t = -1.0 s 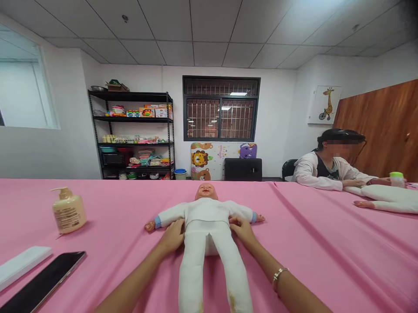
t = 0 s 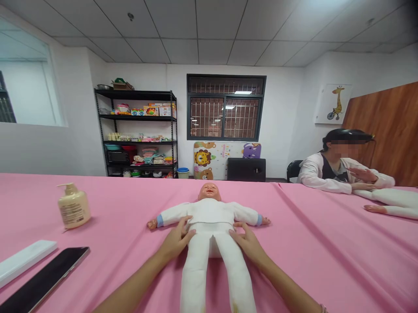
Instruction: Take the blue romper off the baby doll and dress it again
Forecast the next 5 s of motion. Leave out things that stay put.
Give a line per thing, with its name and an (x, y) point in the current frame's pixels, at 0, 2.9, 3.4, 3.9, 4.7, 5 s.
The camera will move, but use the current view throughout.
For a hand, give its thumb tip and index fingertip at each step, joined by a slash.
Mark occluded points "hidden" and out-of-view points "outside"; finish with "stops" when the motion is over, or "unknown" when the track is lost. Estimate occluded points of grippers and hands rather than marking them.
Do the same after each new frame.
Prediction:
baby doll in white top: (211, 221) (210, 211) stops
blue fleece romper: hidden (220, 294) (204, 291) (208, 263) (202, 254) (204, 252)
right hand: (230, 229)/(233, 227) (226, 274)/(222, 271) outside/(196, 291) (220, 256)/(208, 240) (211, 251)/(202, 236) (214, 254)/(208, 245)

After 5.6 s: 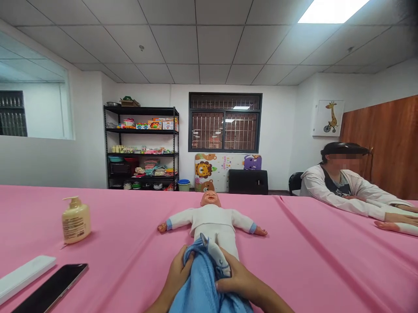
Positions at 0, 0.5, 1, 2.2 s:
blue fleece romper: (204, 280) (204, 279) (203, 290) (213, 290)
left hand: (197, 249)/(199, 254) (197, 250)/(197, 236) (198, 246)/(200, 251) (210, 271)/(210, 244)
right hand: (218, 291)/(205, 246) (218, 291)/(203, 250) (218, 281)/(206, 255) (224, 263)/(217, 252)

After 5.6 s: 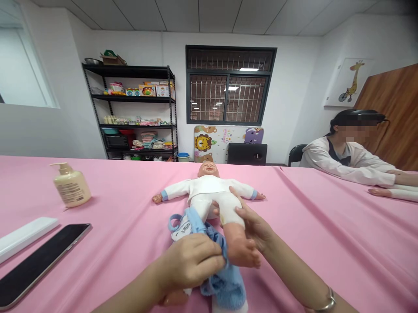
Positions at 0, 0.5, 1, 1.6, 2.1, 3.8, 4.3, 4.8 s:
baby doll in white top: (210, 193) (210, 194) (213, 191) (209, 195) (209, 196) (211, 201) (210, 208) (214, 205)
blue fleece romper: (210, 252) (212, 258) (202, 241) (217, 238) (210, 238) (212, 228) (214, 238) (220, 231)
left hand: (215, 258)/(224, 266) (202, 234)/(213, 238) (201, 207)/(210, 204) (218, 242)/(226, 205) (205, 224)/(220, 211) (198, 201)/(202, 206) (186, 210)/(182, 218) (188, 194)/(185, 203)
right hand: (236, 206)/(232, 189) (213, 223)/(212, 203) (211, 238)/(203, 214) (231, 212)/(226, 206) (224, 214)/(219, 216) (237, 202)/(233, 203) unknown

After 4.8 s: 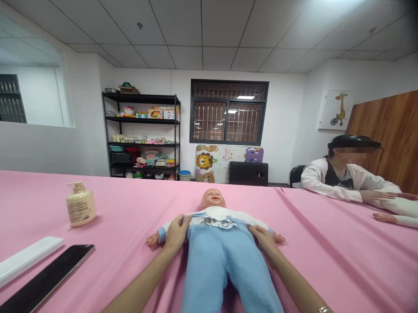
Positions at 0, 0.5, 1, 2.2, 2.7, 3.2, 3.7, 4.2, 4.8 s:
blue fleece romper: (223, 256) (217, 258) (221, 264) (220, 266) (221, 263) (217, 261) (218, 261) (220, 261) (214, 263)
left hand: (193, 215)/(189, 225) (189, 214)/(184, 213) (196, 220)/(193, 206) (206, 231)/(203, 214) (197, 221)/(197, 210) (188, 216)/(184, 205) (164, 214)/(156, 210) (195, 220)/(192, 227) (200, 218)/(200, 221)
right hand: (248, 225)/(248, 232) (238, 232)/(239, 236) (251, 233)/(248, 225) (170, 214)/(165, 206) (191, 213)/(199, 216) (201, 191)/(201, 189) (211, 197)/(214, 195) (241, 228)/(242, 234) (237, 231)/(239, 230)

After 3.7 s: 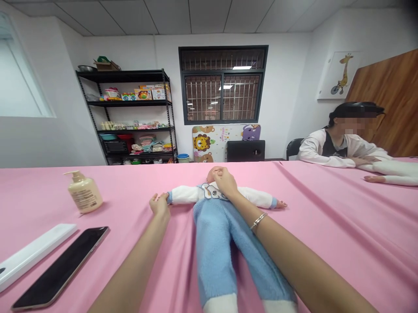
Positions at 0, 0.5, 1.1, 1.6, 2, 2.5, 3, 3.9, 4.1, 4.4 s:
left hand: (169, 194)/(160, 191) (200, 196)/(198, 203) (206, 193)/(205, 196) (199, 197)/(196, 201) (228, 197)/(232, 194) (238, 196)/(243, 185) (242, 196)/(244, 192) (239, 197)/(239, 190) (242, 201)/(241, 192) (248, 203)/(251, 195)
right hand: (214, 173)/(217, 171) (244, 199)/(245, 204) (241, 202)/(243, 201) (246, 199)/(248, 200) (242, 199)/(243, 199) (246, 196)/(243, 202) (262, 189)/(256, 193) (245, 198)/(238, 190) (250, 193)/(247, 191) (242, 185)/(239, 185)

